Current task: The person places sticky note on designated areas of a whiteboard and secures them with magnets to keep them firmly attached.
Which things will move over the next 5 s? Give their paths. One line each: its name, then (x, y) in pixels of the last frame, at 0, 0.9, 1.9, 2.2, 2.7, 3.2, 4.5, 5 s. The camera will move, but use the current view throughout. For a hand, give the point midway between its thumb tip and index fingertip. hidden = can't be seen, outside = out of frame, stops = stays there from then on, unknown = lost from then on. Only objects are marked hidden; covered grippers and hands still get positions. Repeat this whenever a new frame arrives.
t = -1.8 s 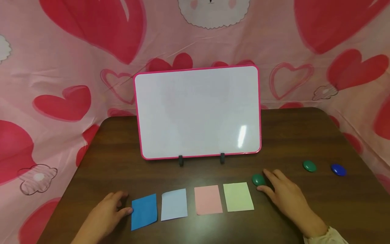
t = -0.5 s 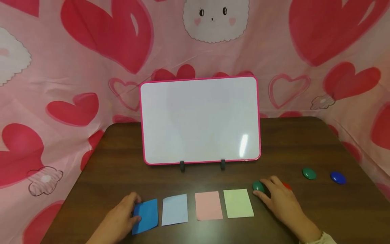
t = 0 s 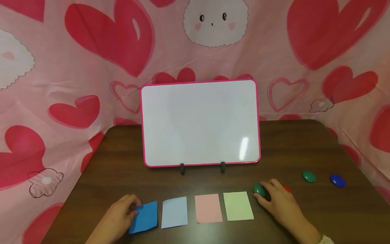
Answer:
bright blue sticky note: (144, 218) (142, 196) (153, 142) (155, 130) (159, 118) stops
left hand: (137, 214) (134, 190) (143, 137) (144, 124) (149, 113) (148, 112) (155, 114) (153, 116)

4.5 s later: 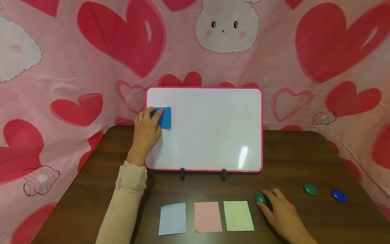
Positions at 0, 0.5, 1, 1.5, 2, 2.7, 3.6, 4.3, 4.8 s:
round green magnet: (261, 198) (259, 197) (233, 180) (204, 160) (189, 134) (171, 112) (168, 109) stops
left hand: (159, 116) (157, 117) (160, 118) (161, 118) (162, 118) (161, 118) (160, 118) (162, 128) (166, 191)
right hand: (261, 200) (258, 199) (232, 183) (202, 163) (187, 135) (168, 110) (167, 109) (212, 133) (263, 174)

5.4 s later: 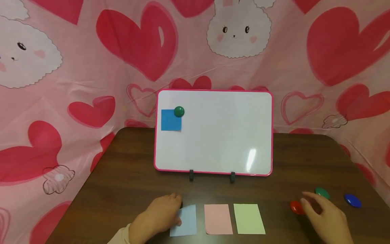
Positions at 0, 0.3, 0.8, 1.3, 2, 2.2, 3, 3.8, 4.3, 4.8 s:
pale blue sticky note: (185, 220) (182, 223) (180, 213) (183, 199) (186, 175) (190, 162) (198, 125) (198, 121) stops
left hand: (178, 217) (175, 211) (179, 199) (177, 187) (179, 167) (182, 155) (189, 120) (189, 116) (189, 118) (189, 120)
right hand: (304, 198) (298, 205) (297, 209) stops

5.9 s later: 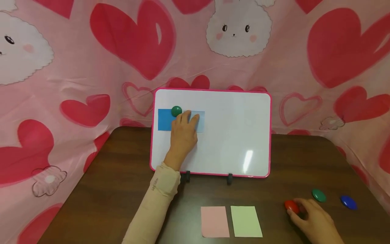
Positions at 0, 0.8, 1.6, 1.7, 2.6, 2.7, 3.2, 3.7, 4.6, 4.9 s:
round red magnet: (291, 207) (241, 156) (203, 117) stops
left hand: (195, 122) (196, 122) (194, 127) (194, 127) (194, 128) (194, 128) (201, 145) (211, 211) (206, 209) (206, 209)
right hand: (292, 208) (240, 160) (203, 117) (202, 116) (203, 114) (205, 116) (251, 146) (307, 182) (314, 191) (315, 194)

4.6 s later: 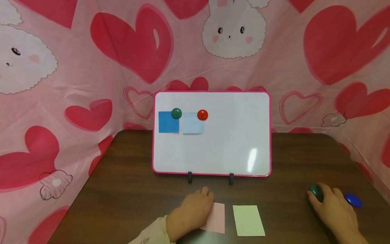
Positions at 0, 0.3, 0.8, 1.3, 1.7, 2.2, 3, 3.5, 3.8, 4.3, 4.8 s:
pink sticky note: (213, 218) (213, 217) (212, 218) (210, 205) (210, 194) (209, 181) (215, 152) (220, 137) (222, 130) (224, 127) (225, 127)
left hand: (208, 208) (207, 209) (208, 209) (205, 196) (205, 186) (205, 170) (205, 143) (214, 126) (215, 121) (218, 119) (218, 124)

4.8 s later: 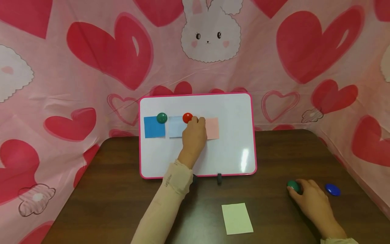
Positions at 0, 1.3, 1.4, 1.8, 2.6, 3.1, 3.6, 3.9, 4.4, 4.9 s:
round green magnet: (294, 186) (292, 187) (292, 187) (288, 181) (228, 131) (216, 121) stops
left hand: (203, 126) (204, 129) (204, 129) (203, 129) (204, 128) (204, 128) (204, 128) (204, 129) (203, 141) (203, 160)
right hand: (295, 187) (294, 187) (294, 187) (288, 180) (227, 132) (216, 121) (215, 121) (222, 121) (291, 154) (335, 181)

